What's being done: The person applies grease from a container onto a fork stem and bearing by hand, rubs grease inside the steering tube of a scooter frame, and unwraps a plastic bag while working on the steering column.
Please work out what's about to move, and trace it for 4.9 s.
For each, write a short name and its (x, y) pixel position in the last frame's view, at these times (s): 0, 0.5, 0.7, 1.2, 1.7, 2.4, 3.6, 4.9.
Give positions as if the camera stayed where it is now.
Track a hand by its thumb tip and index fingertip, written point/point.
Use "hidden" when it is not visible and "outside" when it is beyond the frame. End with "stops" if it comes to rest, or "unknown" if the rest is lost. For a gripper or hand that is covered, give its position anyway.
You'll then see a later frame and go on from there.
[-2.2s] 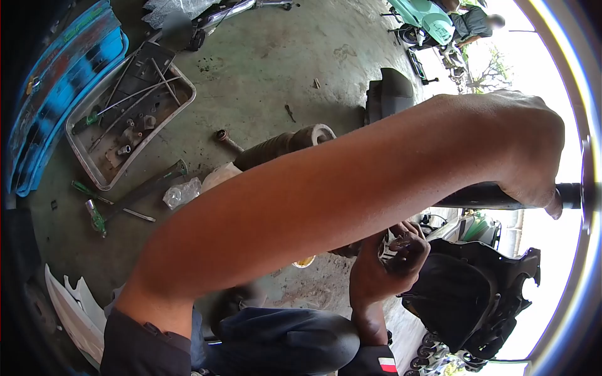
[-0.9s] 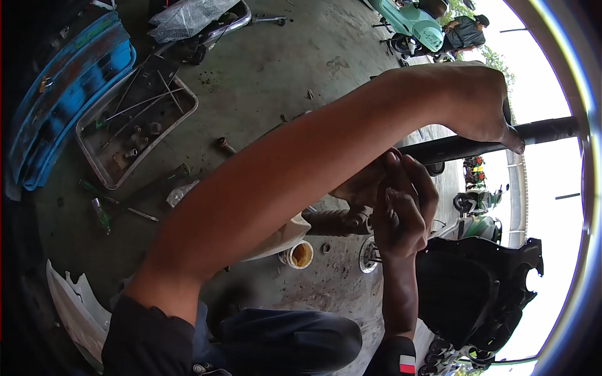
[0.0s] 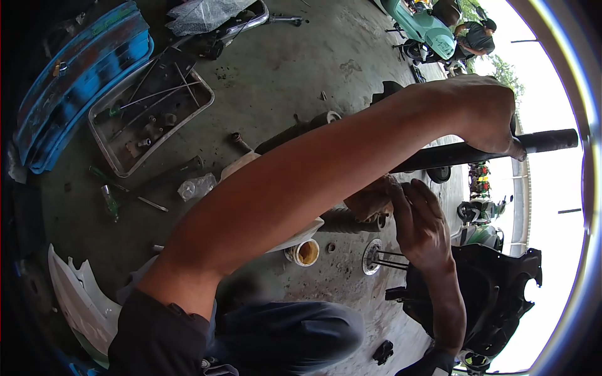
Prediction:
scooter front fork with black stem and white fender: (404, 162) (414, 160) (404, 162) (398, 168) (377, 175) (377, 174) (379, 174) hidden
dirty brown rag: (371, 200) (365, 186) (365, 190) (401, 190) (387, 186) (389, 182) (387, 181) outside
left hand: (516, 164)/(479, 139) (515, 166)/(480, 139) (513, 163)/(476, 134) (521, 175)/(481, 144) (521, 180)/(487, 146) (517, 169)/(482, 138) (514, 168)/(488, 139) unknown
right hand: (401, 211)/(400, 181) (383, 182)/(393, 165) (369, 187)/(376, 158) (412, 202)/(421, 183) (384, 187)/(418, 165) (403, 196)/(446, 189) (386, 192)/(425, 176) unknown

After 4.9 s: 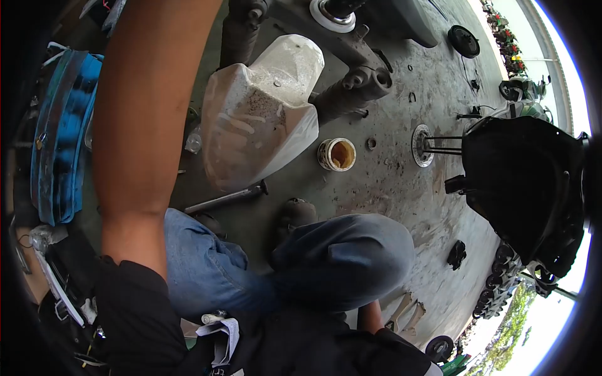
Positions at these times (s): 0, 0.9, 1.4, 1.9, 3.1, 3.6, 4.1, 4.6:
scooter front fork with black stem and white fender: hidden hidden hidden (328, 8) (328, 8) (327, 6) (320, 1) outside

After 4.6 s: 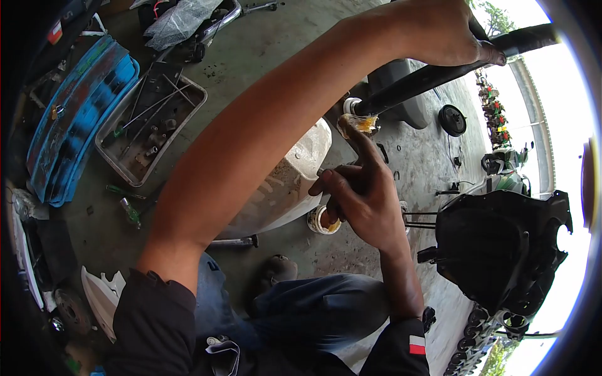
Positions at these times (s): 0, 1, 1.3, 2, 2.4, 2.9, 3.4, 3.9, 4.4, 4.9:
left hand: (502, 59)/(471, 57) (496, 72)/(453, 54) (496, 71)/(456, 54) (497, 73)/(456, 52) (497, 73)/(456, 52) (500, 76)/(450, 46) (496, 72)/(452, 56) (495, 72)/(453, 49) (492, 69)/(459, 54) (492, 68)/(463, 55)
right hand: (334, 171)/(355, 128) (365, 145)/(372, 101) (353, 167)/(360, 116) (374, 168)/(365, 117) (376, 157)/(375, 102) (372, 152)/(378, 98) (366, 158)/(363, 111) (365, 147)/(358, 109) (379, 139)/(376, 117) (370, 152)/(362, 132)

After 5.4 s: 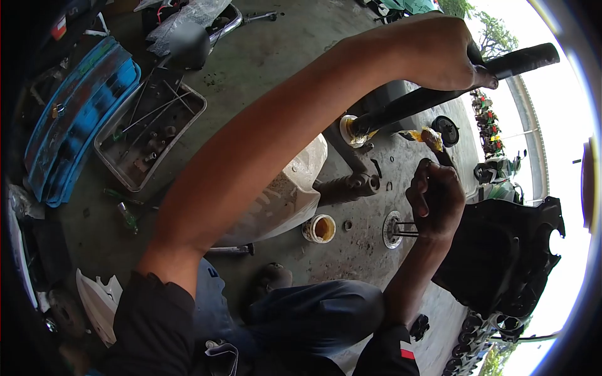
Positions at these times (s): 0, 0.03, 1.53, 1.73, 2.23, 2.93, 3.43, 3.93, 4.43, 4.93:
scooter front fork with black stem and white fender: (357, 129) (357, 129) (465, 197) (465, 193) (422, 160) (346, 175) (349, 180) (319, 178) (330, 190) (335, 195)
left hand: (486, 90)/(455, 77) (488, 89)/(456, 75) (519, 132)/(504, 88) (525, 133)/(508, 94) (517, 133)/(504, 103) (493, 108)/(470, 81) (499, 116)/(472, 80) (515, 173)/(499, 124) (521, 170)/(501, 127) (518, 168)/(498, 125)
right hand: (437, 162)/(421, 139) (437, 160)/(421, 140) (371, 170)/(359, 143) (369, 171)/(357, 142) (385, 175)/(368, 148) (382, 174)/(366, 143) (401, 155)/(397, 126) (369, 160)/(361, 145) (376, 160)/(377, 134) (378, 153)/(368, 132)

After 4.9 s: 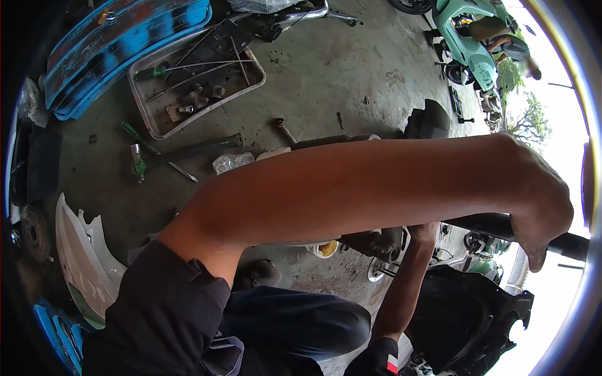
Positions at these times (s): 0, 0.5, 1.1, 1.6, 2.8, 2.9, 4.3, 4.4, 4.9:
scooter front fork with black stem and white fender: (386, 237) (387, 235) (393, 227) (400, 218) (499, 276) (502, 279) (504, 302) (505, 301) (495, 283)
caged ball bearing ring: hidden hidden hidden hidden (572, 150) hidden (574, 198) (573, 197) (528, 194)
left hand: (528, 275)/(527, 238) (529, 267)/(529, 231) (530, 252)/(529, 220) (530, 239)/(532, 208) unknown
right hand: (422, 208)/(417, 182) (409, 201)/(426, 187) (427, 211)/(426, 205) (443, 236)/(447, 216) (581, 234)/(579, 217) (580, 235)/(578, 215) (576, 250)/(574, 226) (575, 250)/(574, 226) (555, 244)/(556, 226)

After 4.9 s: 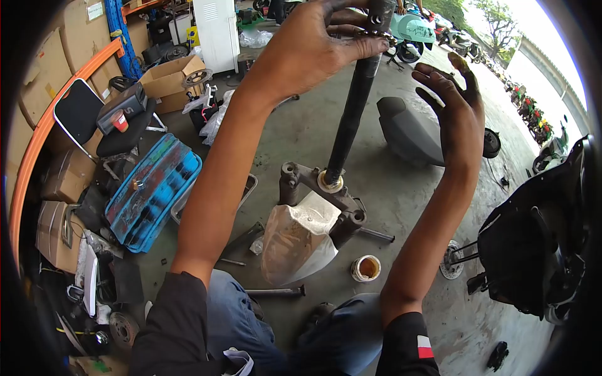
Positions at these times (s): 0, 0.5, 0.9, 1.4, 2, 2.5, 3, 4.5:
scooter front fork with black stem and white fender: (330, 180) (321, 180) (317, 175) (322, 200) (336, 213) (342, 206) (328, 184) (312, 175)
caged ball bearing ring: (352, 101) (339, 148) (331, 174) stops
left hand: (388, 47)/(372, 11) (372, 68)/(356, 37) (370, 89)/(364, 73) (363, 97)/(362, 89) (373, 94)/(377, 86) (376, 89)/(380, 82) (367, 90)/(368, 76) (350, 88)/(353, 81)
right hand: (438, 73)/(446, 61) (432, 85)/(439, 69) (341, 176)/(373, 138) (332, 179)/(370, 150) (326, 179)/(365, 143) (328, 179)/(365, 147) (346, 201)/(349, 173) (340, 204)/(334, 178)

